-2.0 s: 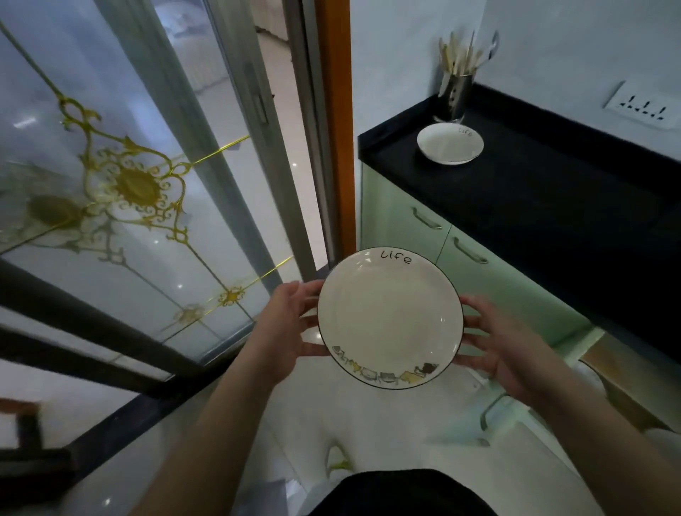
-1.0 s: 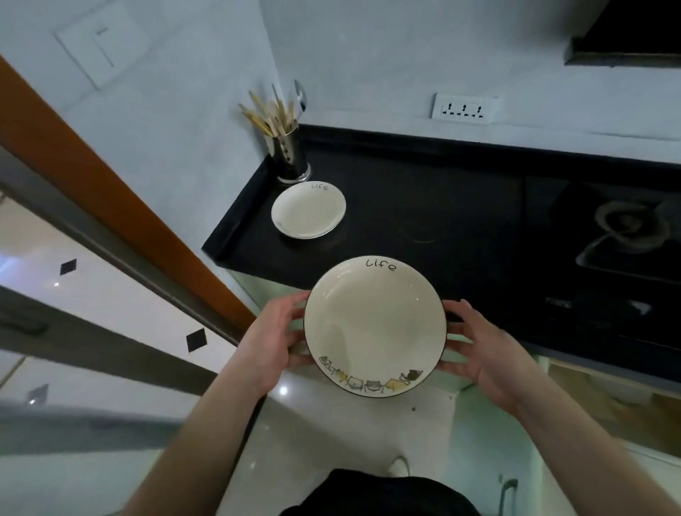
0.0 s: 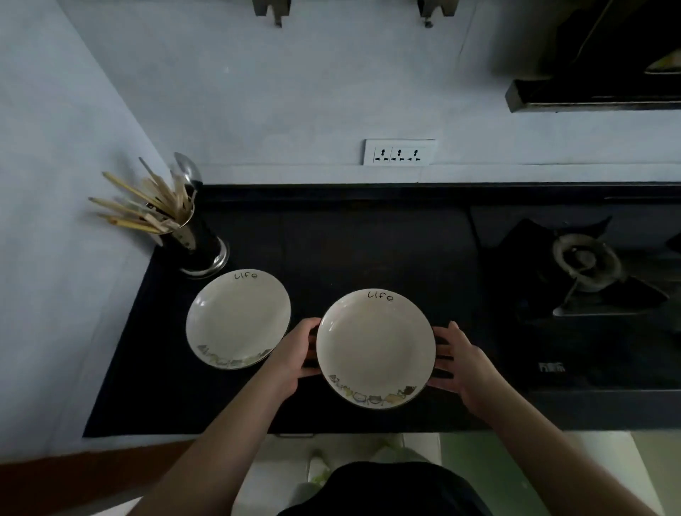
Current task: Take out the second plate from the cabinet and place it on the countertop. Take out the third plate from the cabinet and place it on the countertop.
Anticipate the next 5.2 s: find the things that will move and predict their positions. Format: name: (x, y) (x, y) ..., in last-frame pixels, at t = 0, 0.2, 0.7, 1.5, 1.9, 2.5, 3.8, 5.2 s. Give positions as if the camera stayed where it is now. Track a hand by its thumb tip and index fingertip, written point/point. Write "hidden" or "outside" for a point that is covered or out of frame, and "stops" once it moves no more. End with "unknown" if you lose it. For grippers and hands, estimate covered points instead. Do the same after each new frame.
white "Life" plate with cartoon cats: (376, 348) (383, 331) (390, 312) (396, 314) stops
left hand: (318, 319)/(329, 324) (328, 307)/(339, 311) (340, 293)/(348, 294) (345, 300)/(343, 300) (345, 304)/(347, 303) (344, 308)/(338, 304) (414, 438)/(421, 380) outside
right hand: (447, 324)/(427, 333) (449, 306)/(429, 316) (444, 289)/(430, 298) (456, 290)/(441, 298) (458, 290)/(442, 299) (460, 294)/(446, 301) outside/(535, 471) unknown

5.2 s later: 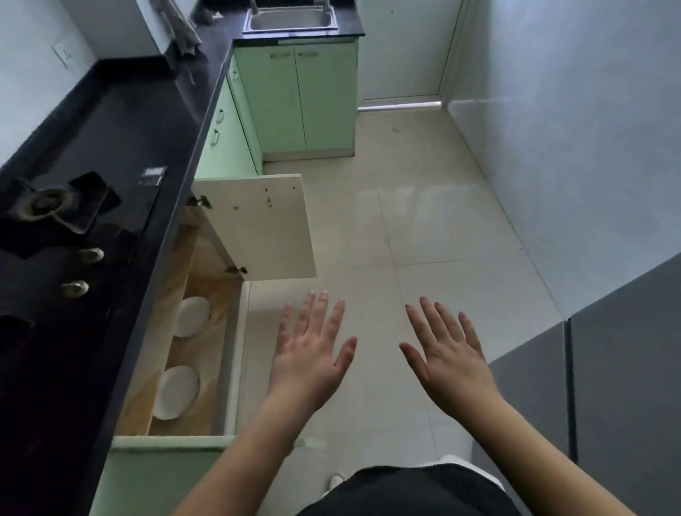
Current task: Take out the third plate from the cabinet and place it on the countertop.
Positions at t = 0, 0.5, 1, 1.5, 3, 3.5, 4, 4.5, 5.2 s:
left hand: (353, 336)/(338, 292) (390, 260)/(374, 227) (360, 217)/(331, 194) (284, 207)/(250, 194) (224, 300)/(192, 318) (191, 324)/(168, 345) (203, 357)/(184, 375) (208, 382)/(189, 391) (203, 393)/(185, 399)
right hand: (407, 342)/(416, 299) (434, 248)/(435, 217) (382, 204)/(370, 185) (305, 184)/(290, 168) (222, 252)/(194, 255) (190, 297)/(165, 303) (201, 337)/(179, 340) (200, 364)/(182, 368) (201, 379)/(186, 382)

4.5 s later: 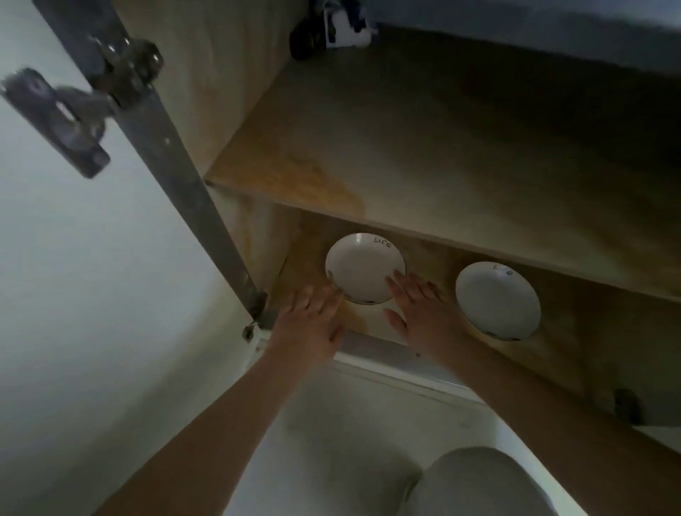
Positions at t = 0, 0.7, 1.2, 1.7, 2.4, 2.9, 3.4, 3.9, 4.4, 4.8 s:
white "Life" plate with cartoon cats: (365, 268) (365, 268) (363, 284) (363, 285) (348, 305) (318, 416) hidden hidden hidden hidden
left hand: (344, 321)/(339, 285) (344, 307)/(344, 280) (353, 313)/(343, 307) (321, 270)/(326, 271) (299, 291)/(313, 294) (242, 399)/(264, 393) unknown
right hand: (386, 308)/(388, 275) (369, 307)/(374, 284) (378, 318)/(375, 308) (418, 278)/(412, 281) (401, 288)/(381, 294) (427, 376)/(392, 387) unknown

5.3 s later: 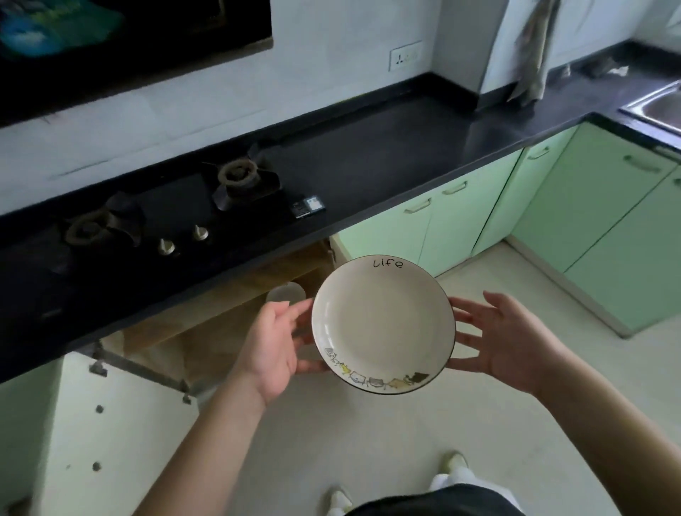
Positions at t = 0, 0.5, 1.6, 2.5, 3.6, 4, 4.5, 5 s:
white "Life" plate with cartoon cats: (383, 325) (525, 277) (455, 183) (383, 153) (348, 159) (348, 163) (347, 158) (340, 154)
left hand: (286, 304)/(324, 300) (450, 249)/(478, 247) (402, 166)/(418, 164) (347, 143)/(353, 144) (319, 151)/(324, 149) (319, 154)/(320, 159) (329, 166)/(329, 160) (324, 159)/(324, 162)
right hand: (481, 298)/(440, 302) (641, 258)/(591, 257) (517, 151)/(491, 160) (418, 117)/(404, 130) (375, 128)/(366, 143) (377, 132)/(369, 145) (381, 142)/(371, 151) (375, 135)/(367, 149)

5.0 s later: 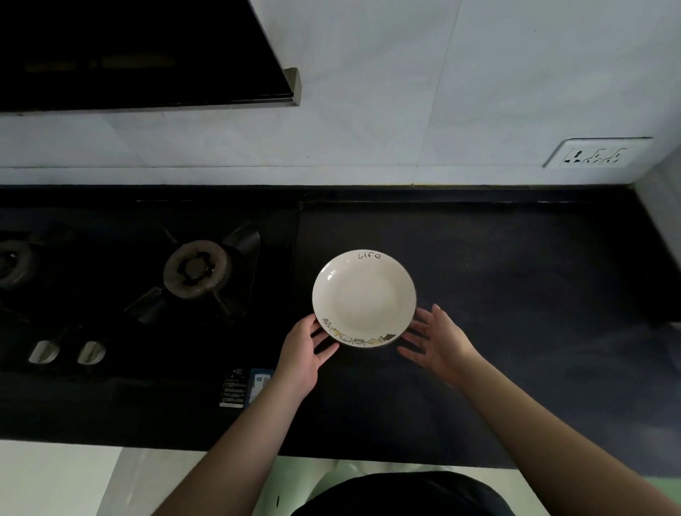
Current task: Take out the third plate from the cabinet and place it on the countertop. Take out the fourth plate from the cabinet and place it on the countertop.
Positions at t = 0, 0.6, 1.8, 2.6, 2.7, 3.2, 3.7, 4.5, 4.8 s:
left hand: (316, 317)/(320, 312) (333, 367)/(323, 335) outside unknown
right hand: (430, 308)/(409, 311) (413, 369)/(409, 352) outside unknown

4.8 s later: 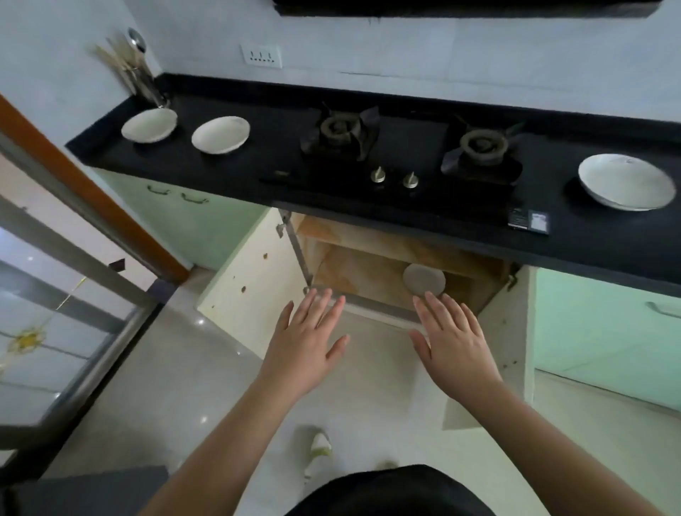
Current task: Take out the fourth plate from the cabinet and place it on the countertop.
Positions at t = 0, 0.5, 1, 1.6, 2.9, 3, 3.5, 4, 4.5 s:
white "Life" plate with cartoon cats: (424, 280) (424, 280) (424, 280) (424, 280) (424, 280) (424, 280) (424, 280) (412, 290) (413, 290)
left hand: (345, 334)/(340, 295) (333, 268)/(339, 243) (369, 260)/(372, 244) (399, 272)/(399, 258) (405, 298)/(410, 284) (404, 297)/(410, 284) (401, 300)/(409, 287) (401, 299)/(404, 298) (392, 271)/(399, 279)
right hand: (412, 328)/(418, 298) (376, 268)/(392, 250) (409, 269)/(422, 257) (424, 272)/(432, 263) (428, 294)/(430, 282) (426, 295)/(429, 283) (415, 305)/(419, 295) (416, 301)/(416, 304) (446, 290)/(433, 290)

